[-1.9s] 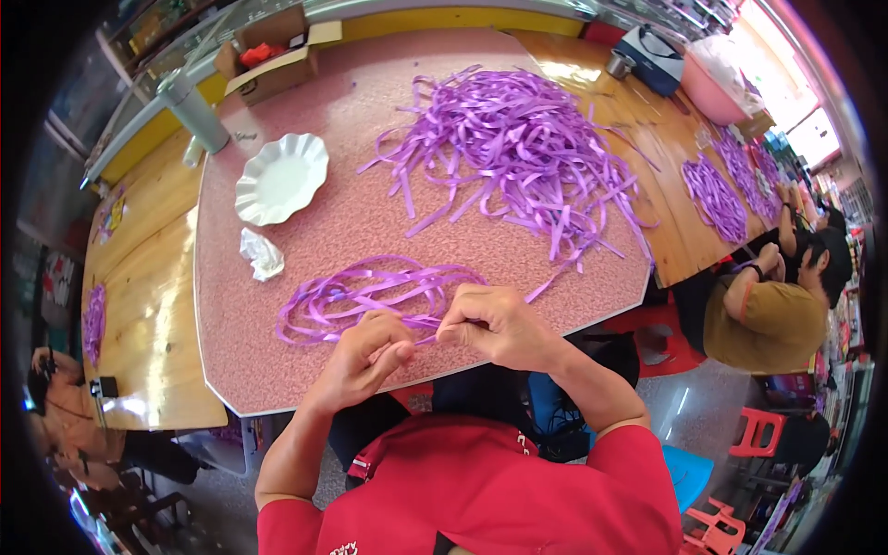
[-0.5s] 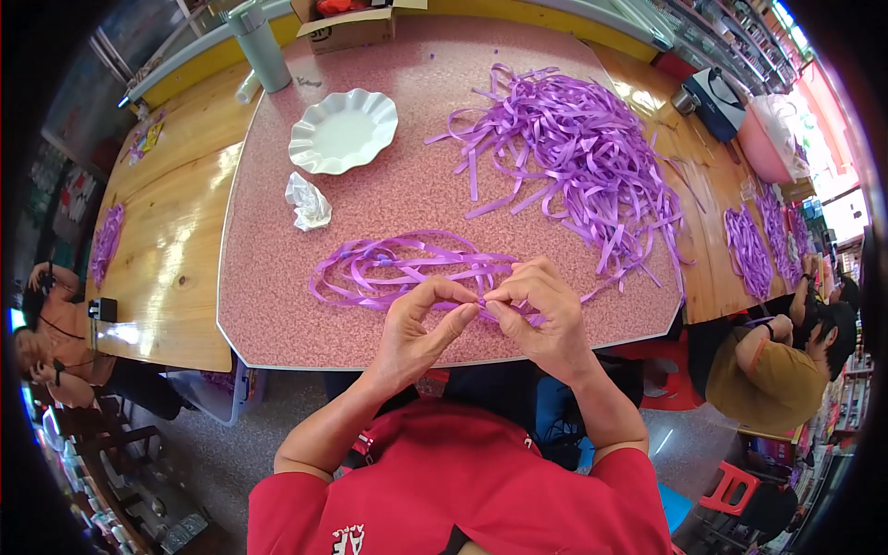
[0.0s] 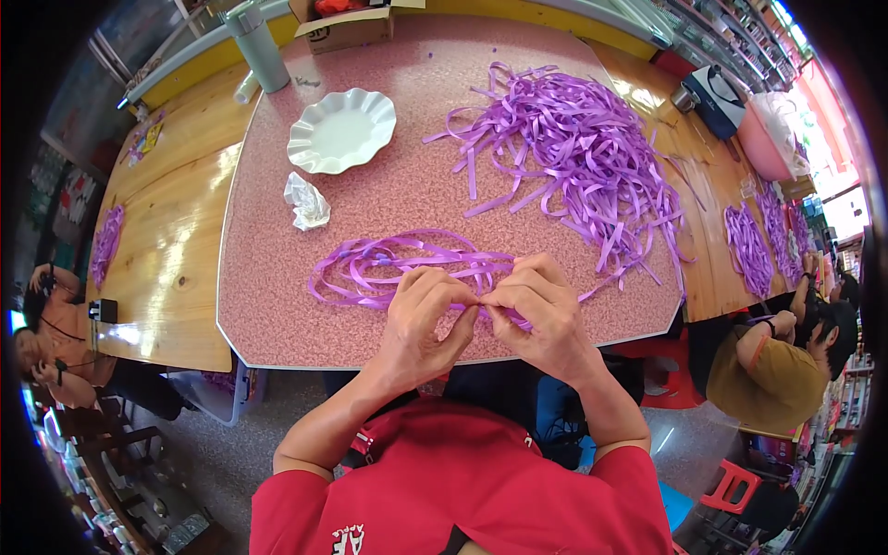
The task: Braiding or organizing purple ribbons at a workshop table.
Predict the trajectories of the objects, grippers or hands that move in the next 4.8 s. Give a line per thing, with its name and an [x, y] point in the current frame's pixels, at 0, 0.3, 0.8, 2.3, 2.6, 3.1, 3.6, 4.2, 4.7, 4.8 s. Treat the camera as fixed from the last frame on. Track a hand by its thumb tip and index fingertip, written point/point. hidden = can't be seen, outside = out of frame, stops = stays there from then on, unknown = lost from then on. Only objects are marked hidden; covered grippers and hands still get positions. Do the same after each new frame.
purple ribbon: [480, 301] [479, 297] [473, 301] [457, 313] [468, 315] [474, 312] [474, 312] hidden hidden hidden
purple ribbon: hidden hidden hidden hidden hidden [617, 269] [620, 265] [554, 296] [518, 313] [522, 302]
left hand: [472, 310]/[472, 300] [466, 304]/[471, 295] [470, 307]/[464, 295] [365, 303]/[360, 325] [339, 305]/[338, 324] [326, 299]/[330, 321] [338, 301]/[341, 324] [528, 327]/[549, 287] [470, 327]/[469, 315] [418, 319]/[416, 306]
right hand: [496, 309]/[495, 300] [490, 306]/[486, 295] [490, 311]/[486, 303] [572, 309]/[570, 293] [615, 296]/[612, 275] [626, 282]/[626, 263] [630, 276]/[631, 265] [562, 308]/[559, 273] [561, 315]/[554, 300] [589, 302]/[585, 293]

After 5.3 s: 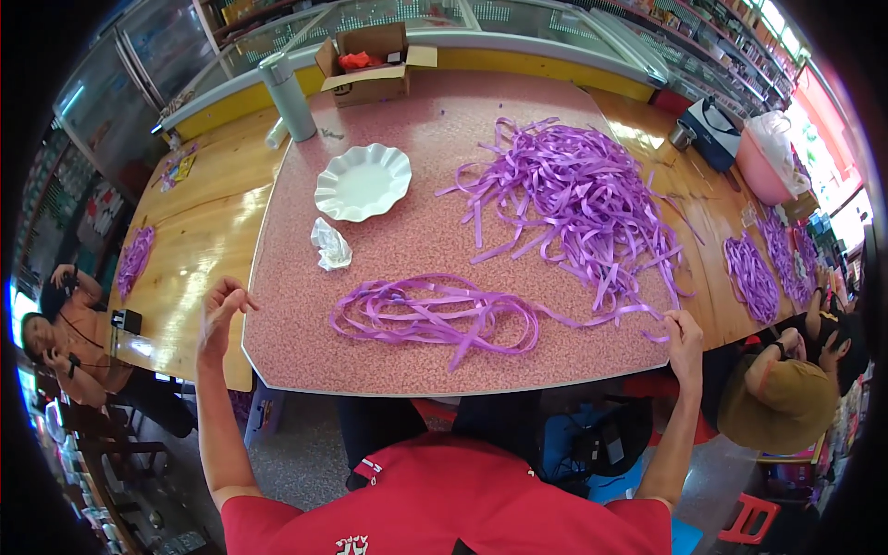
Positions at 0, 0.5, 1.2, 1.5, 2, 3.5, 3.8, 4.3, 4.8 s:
purple ribbon: [610, 318] [574, 334] [596, 326] [609, 311] [617, 318] [642, 296] [650, 308] [680, 317] [667, 319]
left hand: [244, 290]/[248, 292] [399, 342]/[398, 334] [437, 340]/[439, 338] [442, 338]/[444, 336] [497, 354]/[499, 341] [637, 260]/[656, 286] [650, 264]/[661, 284] [631, 271]/[654, 288] [616, 399]/[629, 387]
right hand: [669, 319]/[667, 317] [592, 303]/[591, 286] [619, 293]/[616, 284] [667, 294]/[665, 292] [663, 294]/[660, 290] [657, 304]/[660, 291] [649, 322]/[650, 305] [678, 298]/[678, 290] [684, 302]/[681, 295]

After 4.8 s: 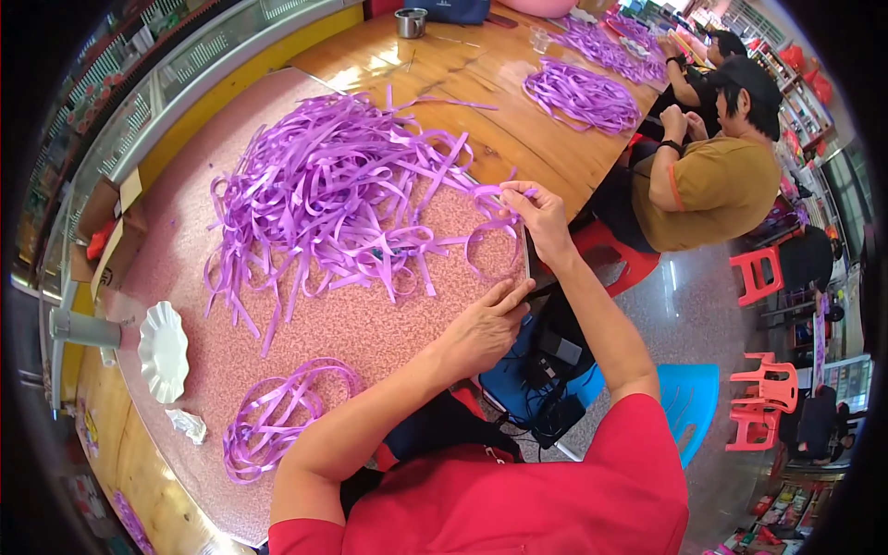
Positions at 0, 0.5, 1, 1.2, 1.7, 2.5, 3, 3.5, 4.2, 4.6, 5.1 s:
purple ribbon: [497, 229] [573, 103] [551, 139] [553, 145] [546, 148] [546, 148] [546, 148] [546, 148] hidden hidden hidden
purple ribbon: hidden hidden hidden hidden hidden hidden [321, 146] [327, 121] [295, 79] [214, 272] [315, 367]
left hand: [508, 342]/[514, 319] [520, 346]/[529, 326] [521, 341]/[529, 324] [523, 340]/[531, 324] [519, 333]/[530, 317] [485, 394]/[496, 378] [441, 415]/[452, 403] [449, 418]/[459, 404] [450, 414]/[462, 399] [293, 361]/[265, 326] [311, 422]/[325, 414]
right hand: [505, 194]/[499, 188] [588, 62]/[579, 59] [574, 102]/[569, 107] [577, 123]/[580, 120] [578, 138]/[581, 125] [439, 180]/[435, 170] [325, 143]/[329, 139] [326, 117]/[328, 116] [288, 35]/[281, 44] [201, 203]/[200, 220] [338, 258]/[324, 263]

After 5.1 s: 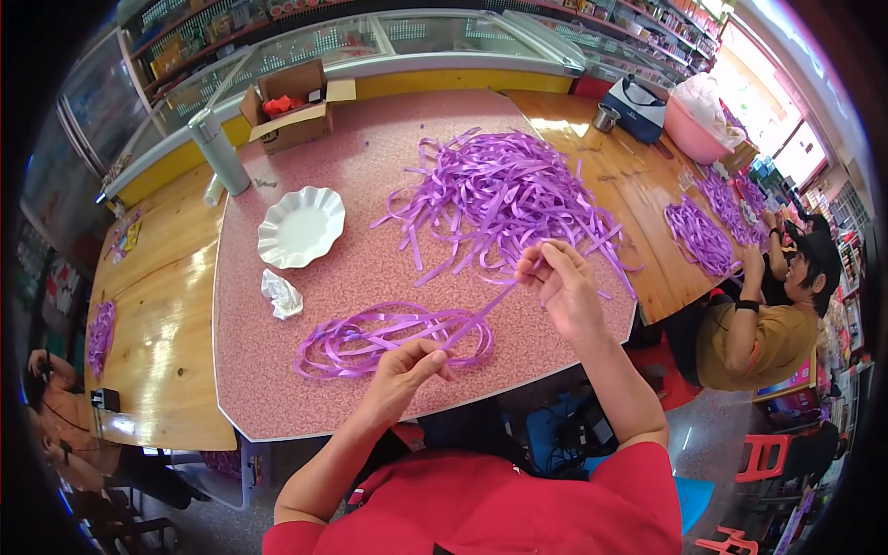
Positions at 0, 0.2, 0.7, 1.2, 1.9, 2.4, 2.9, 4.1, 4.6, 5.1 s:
purple ribbon: [483, 311] [501, 305] [479, 318] [475, 329] [455, 323] [457, 319] [468, 323] [482, 324] [468, 329] [499, 363]
left hand: [442, 353]/[451, 354] [408, 354]/[416, 355] [440, 356]/[446, 356] [438, 369]/[436, 366] [419, 362]/[420, 361] [417, 358]/[420, 358] [425, 357]/[429, 348] [430, 347]/[435, 342] [412, 352]/[409, 328] [531, 318]/[551, 312]
right hand: [551, 248]/[540, 245] [554, 277]/[546, 273] [453, 372]/[441, 344] [454, 376]/[458, 366] [448, 374]/[453, 367] [453, 371]/[458, 360] [451, 370]/[456, 355] [471, 364]/[472, 355] [470, 372]/[474, 362] [559, 403]/[567, 397]

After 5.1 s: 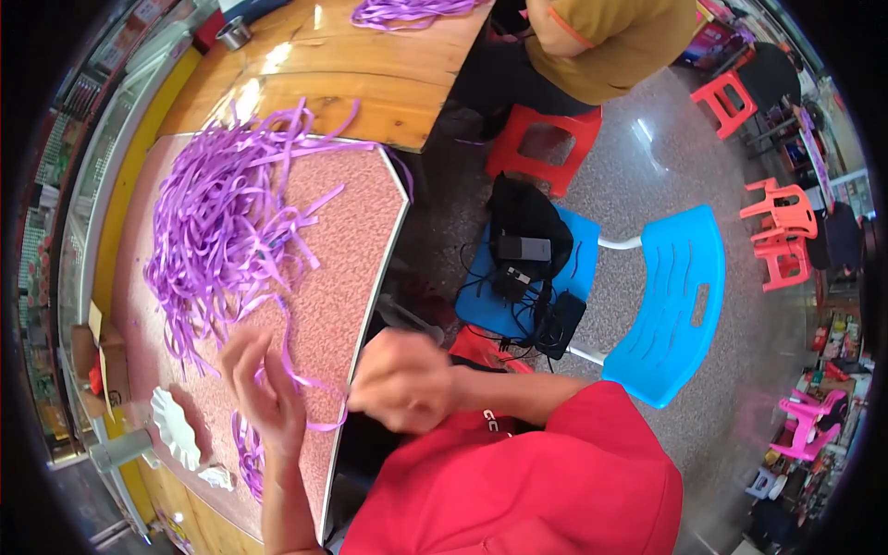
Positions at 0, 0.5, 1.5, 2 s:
black bag: [527, 219] [527, 219] [532, 205] [523, 164]
left hand: [270, 350]/[267, 333] [372, 158]/[374, 125] [392, 168]/[377, 126] [388, 167]/[370, 124]
right hand: [376, 388]/[366, 388] [456, 235]/[453, 230] [500, 245]/[508, 243] [477, 208]/[487, 206]

